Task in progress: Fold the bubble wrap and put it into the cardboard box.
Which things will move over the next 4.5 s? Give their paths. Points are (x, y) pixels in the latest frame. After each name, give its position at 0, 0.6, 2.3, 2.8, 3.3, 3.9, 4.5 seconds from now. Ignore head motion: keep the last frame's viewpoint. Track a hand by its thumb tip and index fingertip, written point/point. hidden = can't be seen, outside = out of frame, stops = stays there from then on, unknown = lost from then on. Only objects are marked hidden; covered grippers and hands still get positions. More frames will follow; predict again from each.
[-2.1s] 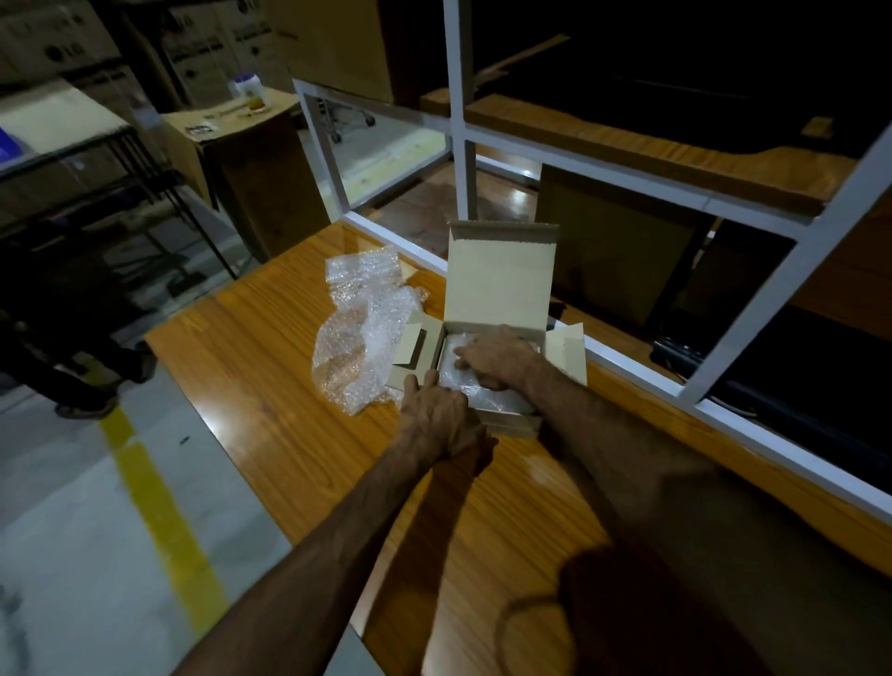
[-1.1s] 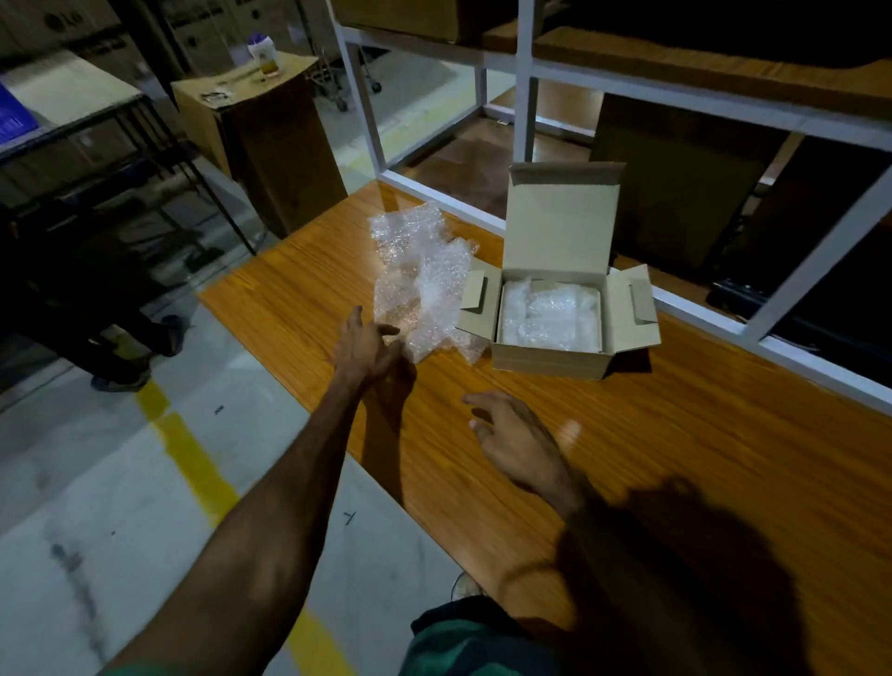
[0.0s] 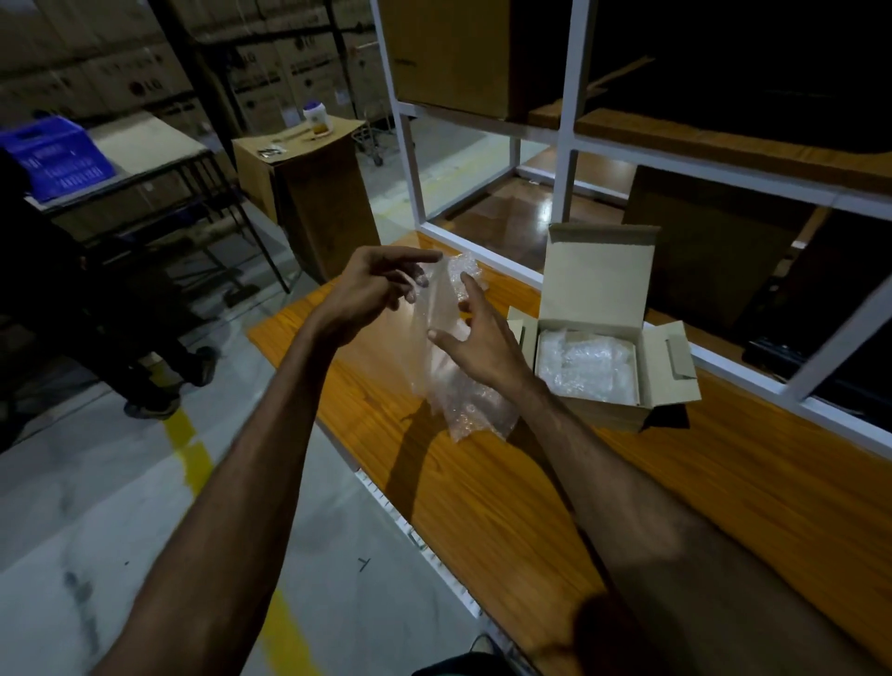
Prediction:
long bubble wrap sheet: (432, 348) (447, 363) (548, 487) (552, 489) (556, 491) (557, 491) (548, 499)
left hand: (386, 299)/(433, 259) (435, 306)/(478, 277) (396, 399)/(391, 410) unknown
right hand: (425, 331)/(466, 270) (444, 325)/(482, 286) (700, 472)/(703, 480) unknown

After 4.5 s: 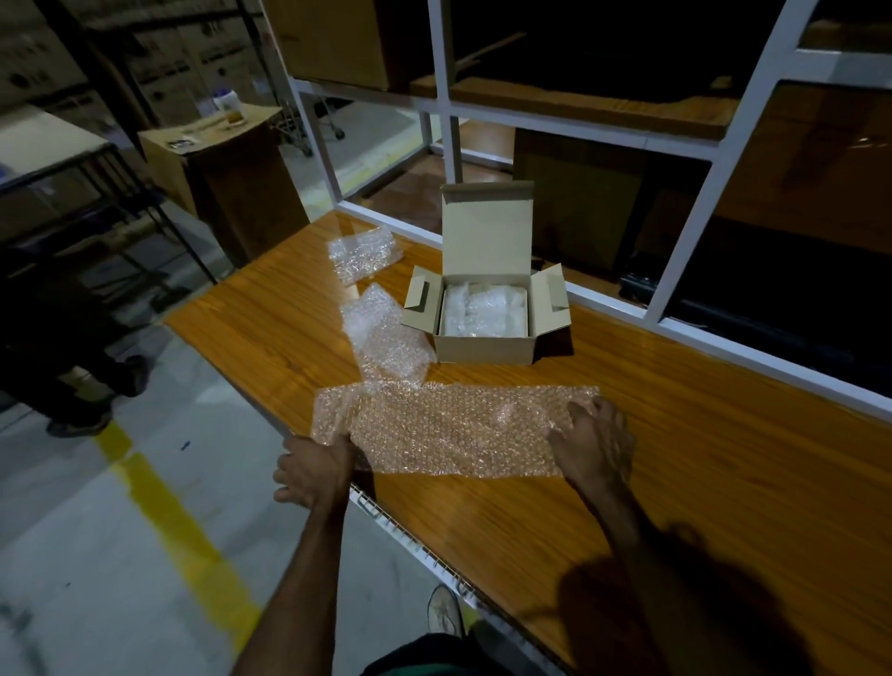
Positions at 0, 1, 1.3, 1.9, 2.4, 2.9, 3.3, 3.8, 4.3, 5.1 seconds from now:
long bubble wrap sheet: (457, 429) (499, 436) (498, 434) (495, 432) (499, 436) (523, 446) (551, 448) (553, 456) (548, 467) (525, 397)
left hand: (342, 434)/(304, 449) (569, 466)/(571, 462) (588, 482)/(573, 460) (481, 429)/(468, 392) (465, 431)/(424, 411) (470, 425)/(468, 429) (542, 462)/(547, 463) (568, 496)/(561, 488) (533, 470)/(503, 451) (508, 413)/(488, 371)
right hand: (548, 431)/(573, 406) (596, 427)/(576, 413) (585, 423)/(576, 411) (496, 420)/(514, 385) (531, 419)/(557, 387) (537, 443)/(562, 416) (577, 414)/(579, 432) (574, 409)/(572, 404) (556, 447)/(554, 432) (559, 395)/(547, 379)

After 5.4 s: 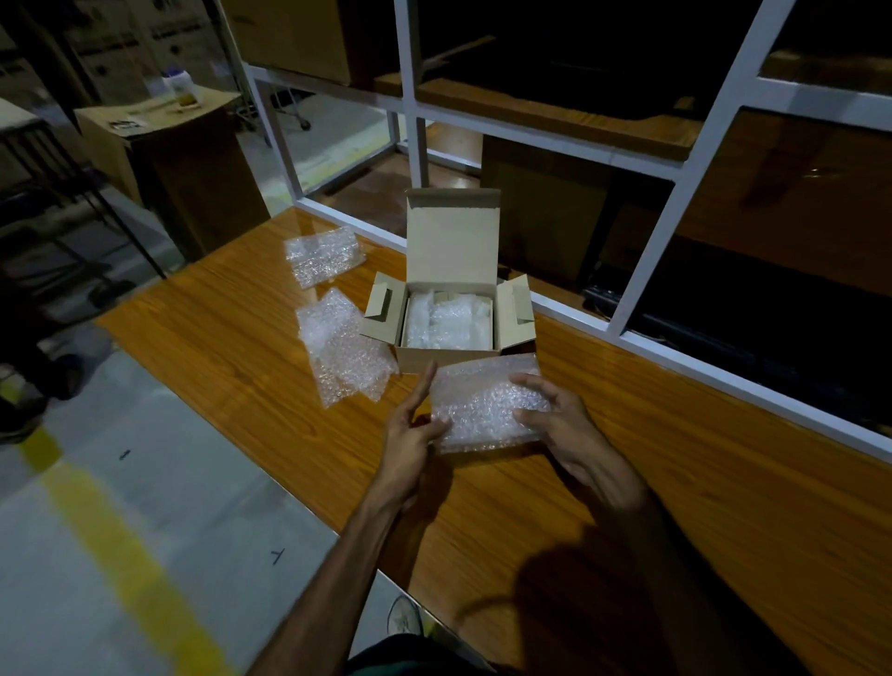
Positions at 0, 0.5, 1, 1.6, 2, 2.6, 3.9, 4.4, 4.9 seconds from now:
long bubble wrap sheet: (485, 404) (472, 405) (465, 400) (447, 329) (449, 343) (449, 347) hidden hidden hidden
left hand: (450, 422)/(432, 363) (457, 431)/(460, 389) (428, 399)/(430, 390) (407, 334)/(418, 318) (411, 342)/(419, 337) (417, 340)/(418, 338) (465, 352)/(462, 357) unknown
right hand: (514, 414)/(508, 377) (497, 420)/(486, 383) (485, 408)/(481, 390) (471, 329)/(470, 315) (475, 340)/(468, 332) (479, 344)/(469, 341) unknown

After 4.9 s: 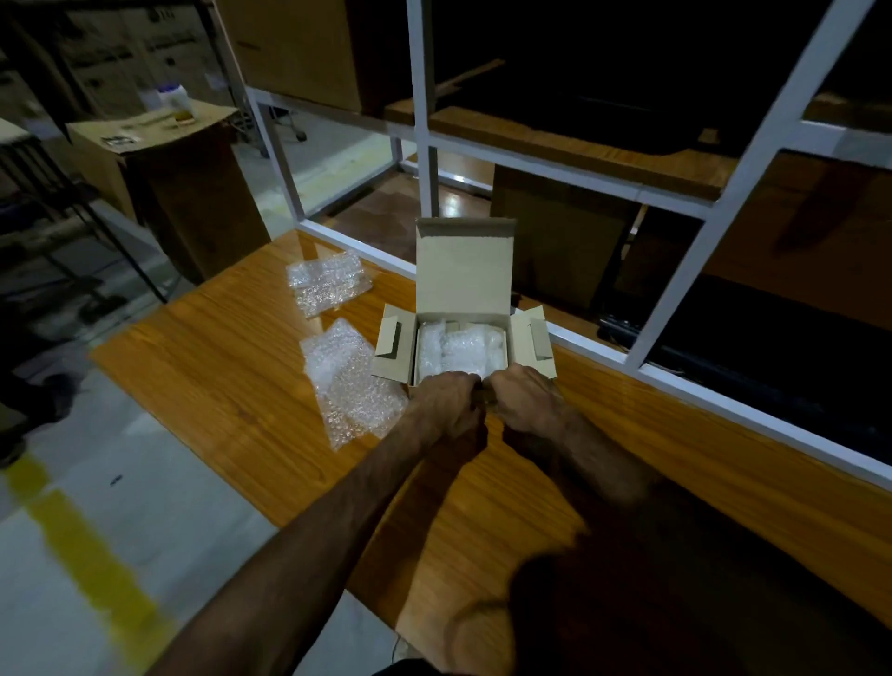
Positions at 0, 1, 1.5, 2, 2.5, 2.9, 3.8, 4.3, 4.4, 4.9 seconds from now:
long bubble wrap sheet: (329, 282) (329, 282) (329, 282) (329, 282) (329, 282) (329, 282) (329, 282) (325, 268) (337, 262) (357, 344)
left hand: (486, 402)/(474, 393) (465, 423)/(453, 396) (462, 408)/(453, 390) (458, 408)/(449, 399) (430, 365)/(426, 351) (419, 367)/(418, 351) (329, 322)/(320, 314) (321, 290)/(322, 287) (306, 287)/(309, 272) (325, 424)/(340, 394)
right hand: (497, 393)/(494, 399) (474, 402)/(489, 397) (486, 405)/(481, 392) (486, 395)/(489, 399) (468, 369)/(468, 352) (459, 376)/(463, 360) (376, 363)/(367, 359) (383, 341)/(374, 336) (378, 336)/(370, 331) (325, 354)/(354, 368)

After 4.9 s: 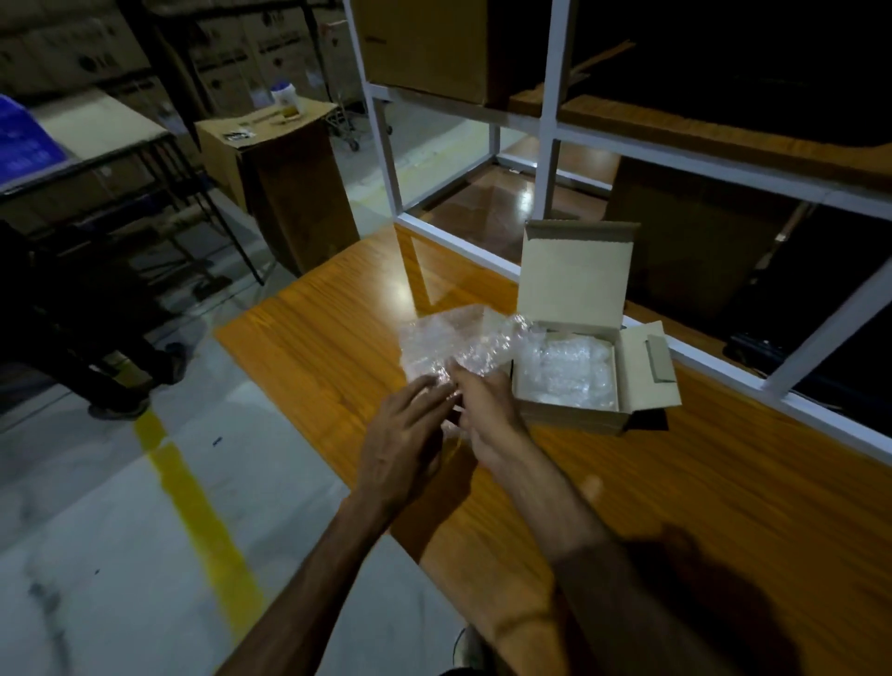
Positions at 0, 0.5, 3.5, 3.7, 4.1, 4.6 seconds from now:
long bubble wrap sheet: (463, 344) (498, 458) (609, 490) (609, 489) (634, 494) (687, 496)
left hand: (436, 426)/(451, 397) (512, 551)/(503, 518) (495, 494)/(470, 471) (495, 479)/(469, 455) (516, 451)/(511, 418) (785, 536)/(779, 498)
right hand: (441, 355)/(462, 369) (539, 531)/(544, 510) (651, 501)/(671, 458) (646, 502)/(670, 459) (649, 506)/(696, 460) (831, 496)/(774, 480)

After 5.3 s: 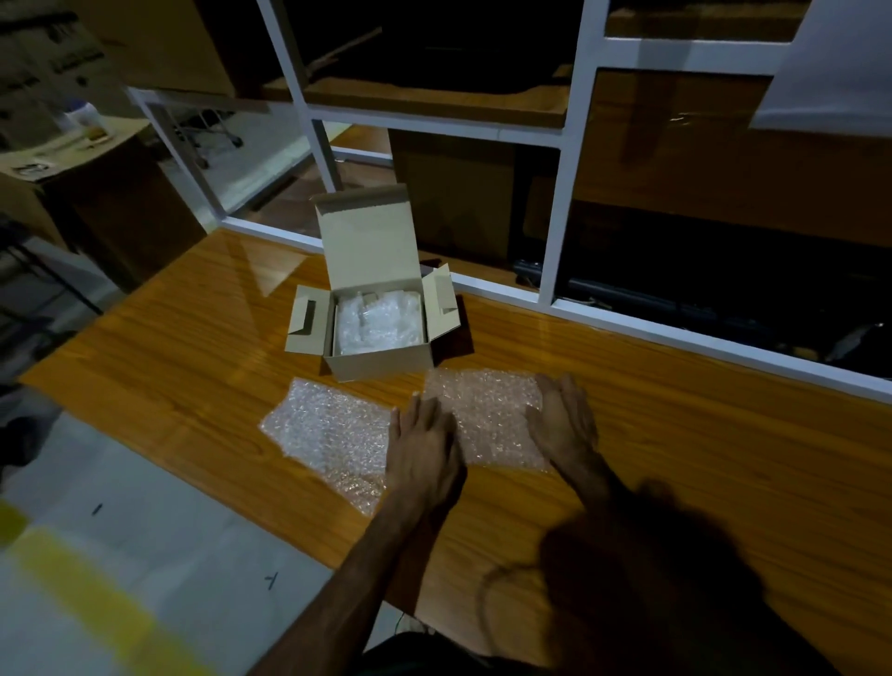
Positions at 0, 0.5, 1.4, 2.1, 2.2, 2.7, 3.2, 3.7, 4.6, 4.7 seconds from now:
long bubble wrap sheet: (495, 417) (494, 417) (510, 417) (533, 417) (533, 421) (538, 421) (460, 381) (397, 336) (375, 309) (378, 312)
left hand: (460, 433)/(450, 414) (453, 437)/(446, 410) (465, 400)/(457, 373) (560, 453)/(566, 430) (523, 421)/(520, 404) (517, 432)/(503, 432) (436, 368)/(431, 353) (359, 357)/(338, 315) (347, 314)/(352, 292) (349, 316)/(354, 299)
right hand: (527, 411)/(538, 376) (484, 415)/(504, 379) (565, 422)/(579, 397) (588, 404)/(583, 408) (572, 408)/(580, 398) (547, 425)/(581, 371) (490, 368)/(490, 359) (427, 323)/(443, 322) (386, 306)/(395, 278) (389, 305)/(395, 281)

